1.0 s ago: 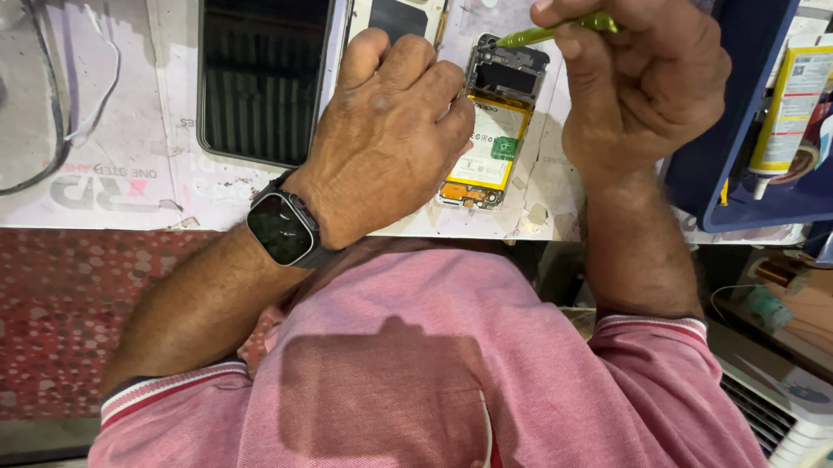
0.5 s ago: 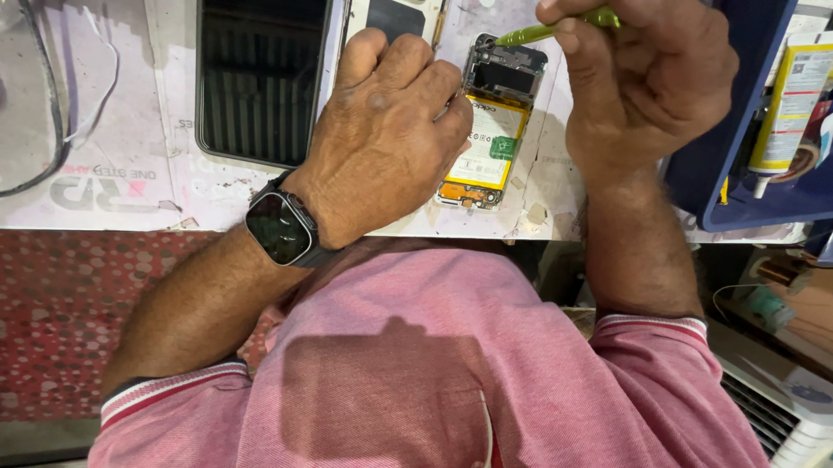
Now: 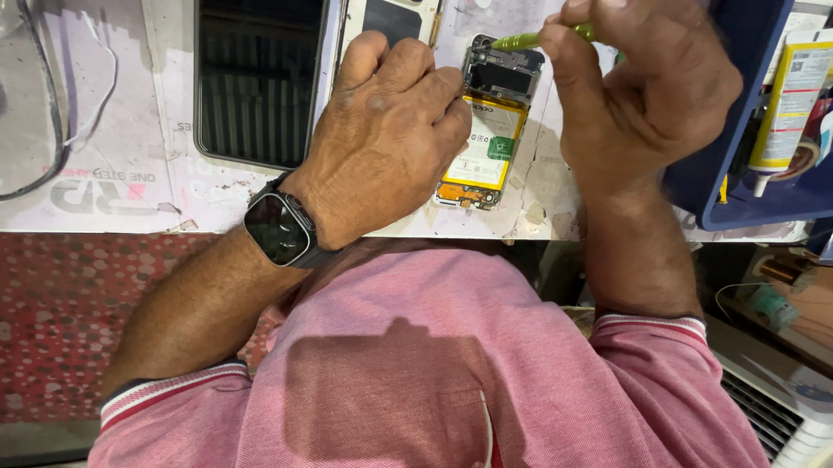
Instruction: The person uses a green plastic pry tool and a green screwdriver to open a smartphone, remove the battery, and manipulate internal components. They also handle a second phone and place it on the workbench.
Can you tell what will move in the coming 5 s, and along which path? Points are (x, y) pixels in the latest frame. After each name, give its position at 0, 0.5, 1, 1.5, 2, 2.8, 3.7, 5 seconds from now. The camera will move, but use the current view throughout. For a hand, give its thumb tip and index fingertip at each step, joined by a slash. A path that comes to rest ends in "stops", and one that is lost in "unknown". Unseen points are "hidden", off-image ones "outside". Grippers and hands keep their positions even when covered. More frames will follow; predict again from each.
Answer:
left hand: (446, 124)/(453, 113) (446, 129)/(450, 119) (443, 129)/(448, 120) (455, 130)/(451, 116) (455, 130)/(450, 113) (453, 128)/(447, 114) (454, 132)/(447, 116) (441, 98)/(442, 78)
right hand: (545, 23)/(596, 7) (540, 48)/(567, 16) (539, 42)/outside (528, 51)/(563, 14) (539, 45)/(566, 5) (527, 57)/(570, 8) (516, 62)/(558, 24) (569, 38)/(582, 11)

